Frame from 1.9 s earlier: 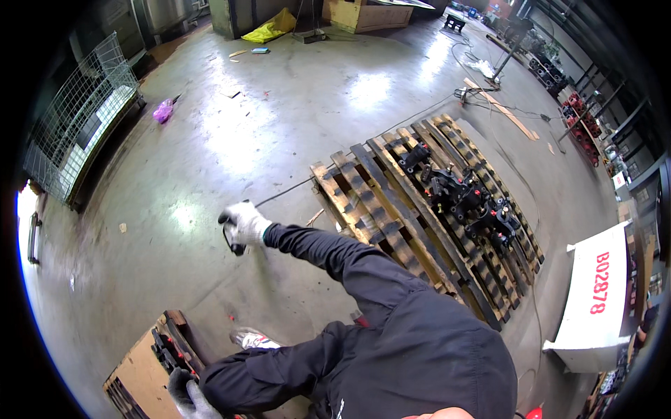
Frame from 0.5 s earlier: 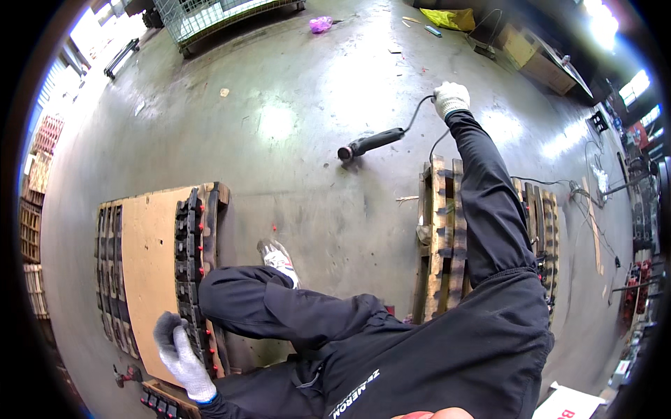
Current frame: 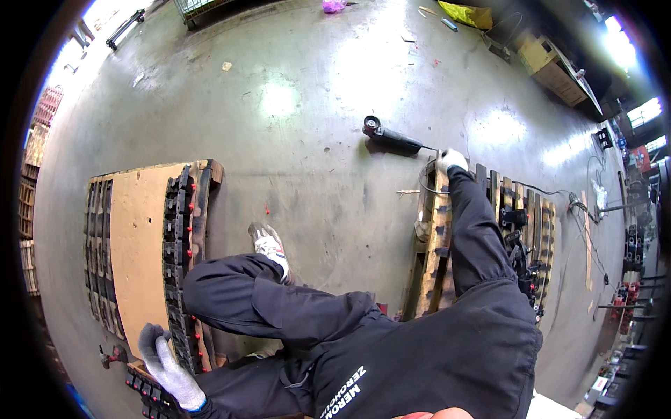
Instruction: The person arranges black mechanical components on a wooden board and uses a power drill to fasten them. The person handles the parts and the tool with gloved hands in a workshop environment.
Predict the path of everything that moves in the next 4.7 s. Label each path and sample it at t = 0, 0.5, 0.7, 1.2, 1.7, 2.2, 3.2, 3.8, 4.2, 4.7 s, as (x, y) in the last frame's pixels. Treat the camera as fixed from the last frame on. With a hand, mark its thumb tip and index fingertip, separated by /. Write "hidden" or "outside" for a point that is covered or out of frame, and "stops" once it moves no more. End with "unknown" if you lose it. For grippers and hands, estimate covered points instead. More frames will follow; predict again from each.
black corded angle grinder: (391, 137) (391, 137) (390, 134) (388, 124) (403, 180) (354, 240) hidden hidden hidden hidden
left hand: (158, 341)/(151, 328) (163, 325)/(157, 313) (166, 326)/(160, 314) (139, 321)/(133, 305) (336, 243)/(339, 194) (253, 229)/(236, 199) (229, 230)/(236, 226) (279, 263)/(279, 252) (334, 281)/(337, 277) (381, 268)/(377, 261)
right hand: (437, 158)/(443, 158) (429, 163)/(434, 163) (446, 117)/(445, 124) (477, 80)/(469, 73) (414, 189)/(413, 186) (220, 303)/(231, 298) (236, 275)/(235, 264) (276, 221)/(271, 243) (280, 264)/(280, 259) (272, 262)/(290, 276)

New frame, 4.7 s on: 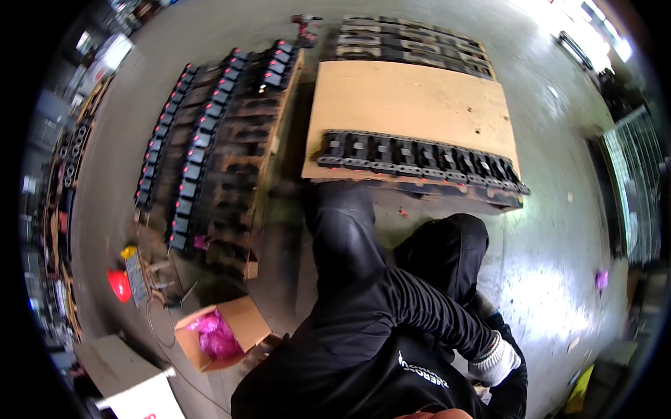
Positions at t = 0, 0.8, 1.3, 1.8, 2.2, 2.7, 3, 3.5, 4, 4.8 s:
black corded angle grinder: hidden (569, 232) (501, 171) (396, 83) (425, 111) (402, 122) (387, 122) (384, 129) (369, 135) (370, 132)
left hand: (481, 376)/(483, 372) (510, 196)/(515, 197) (512, 155)/(519, 163) (430, 127)/(402, 111) (423, 154)/(407, 136) (423, 164)/(406, 153) (410, 154)/(389, 149) (420, 157)/(397, 158) (401, 158)/(391, 162) (398, 151)/(388, 156)
right hand: (465, 279)/(447, 290) (596, 234)/(589, 228) (561, 221)/(561, 214) (501, 206)/(503, 194) (403, 111)/(453, 93) (393, 119)/(425, 101) (376, 118)/(399, 106) (368, 118)/(381, 113) (345, 128)/(353, 125) (348, 128)/(358, 127)

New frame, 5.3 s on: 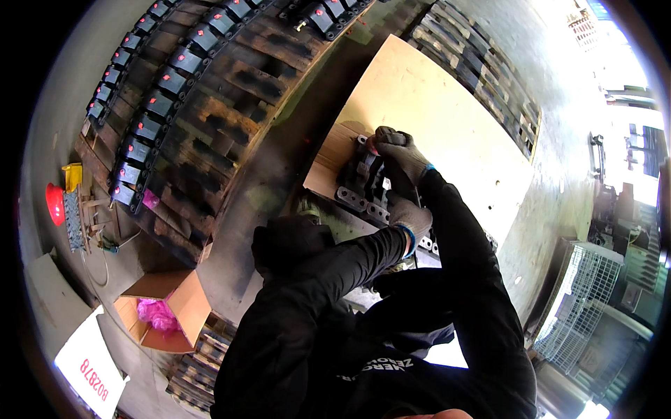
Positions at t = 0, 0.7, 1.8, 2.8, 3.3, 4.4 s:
black corded angle grinder: (397, 166) (403, 170) (395, 164) (419, 181) (411, 177) (417, 188)
left hand: (422, 216)/(406, 208) (425, 217)/(406, 205) (426, 211)/(401, 197) (436, 226)/(413, 209) (434, 225)/(416, 216) (436, 229)/(426, 224)
right hand: (379, 150)/(396, 137) (384, 150)/(386, 149) (381, 150)/(391, 137) (402, 162)/(405, 157) (399, 158)/(404, 153) (406, 167)/(422, 162)

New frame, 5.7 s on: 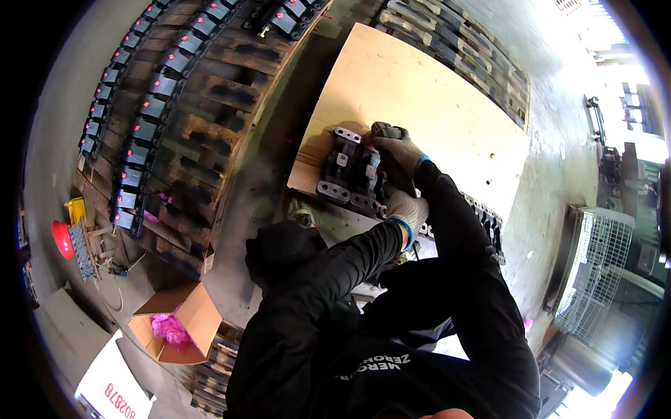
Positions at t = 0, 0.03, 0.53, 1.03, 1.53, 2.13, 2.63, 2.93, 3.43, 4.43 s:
black corded angle grinder: (393, 160) (397, 162) (415, 178) (406, 174) (412, 175) (414, 173) (418, 176) (417, 174) (407, 172) (417, 178)
left hand: (421, 204)/(407, 198) (421, 206)/(407, 199) (437, 217)/(415, 204) (434, 216)/(417, 205) (430, 217)/(409, 201) (432, 217)/(408, 205) (437, 217)/(418, 204) (435, 214)/(411, 199) (433, 214)/(421, 207) (441, 224)/(423, 208)
right hand: (376, 142)/(393, 135) (379, 144)/(397, 136) (398, 159)/(399, 158) (389, 154)/(407, 147) (393, 156)/(394, 155) (391, 152)/(399, 149) (396, 160)/(406, 149) (396, 156)/(402, 151) (390, 155)/(406, 150) (402, 162)/(422, 154)

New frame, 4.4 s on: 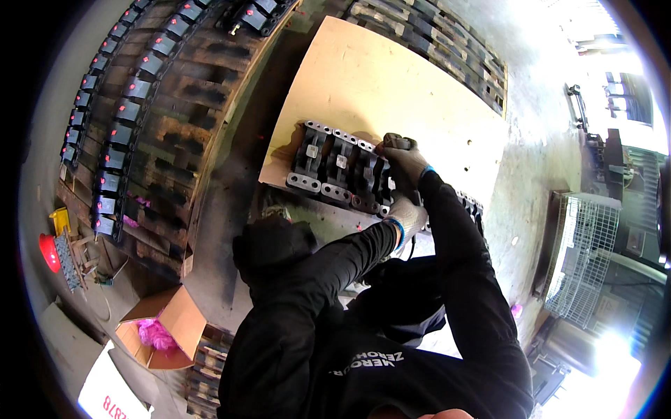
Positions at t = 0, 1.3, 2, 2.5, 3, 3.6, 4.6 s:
black corded angle grinder: (401, 169) (390, 166) (412, 176) (419, 177) (424, 181) (430, 182) (433, 194)
left hand: (425, 214)/(407, 199) (418, 215)/(396, 200) (426, 212)/(416, 204) (431, 207)/(416, 203) (432, 221)/(420, 207) (435, 224)/(419, 208) (435, 235)/(432, 216)
right hand: (385, 152)/(406, 145) (374, 149)/(394, 138) (397, 156)/(414, 151) (398, 155)/(414, 150) (407, 162)/(419, 158) (409, 161)/(425, 156) (421, 169)/(437, 168)

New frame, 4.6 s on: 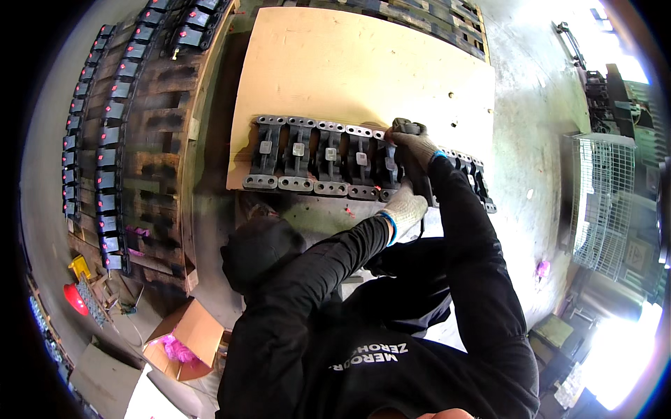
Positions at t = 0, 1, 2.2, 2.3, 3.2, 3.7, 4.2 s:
black corded angle grinder: (412, 160) (402, 154) (404, 160) (411, 160) (419, 160) (410, 158) (425, 164)
right hand: (392, 136)/(414, 130) (383, 134)/(404, 125) (389, 136)/(408, 131) (391, 136)/(410, 132) (396, 137)/(400, 126) (391, 133)/(410, 126) (406, 139)/(416, 137)

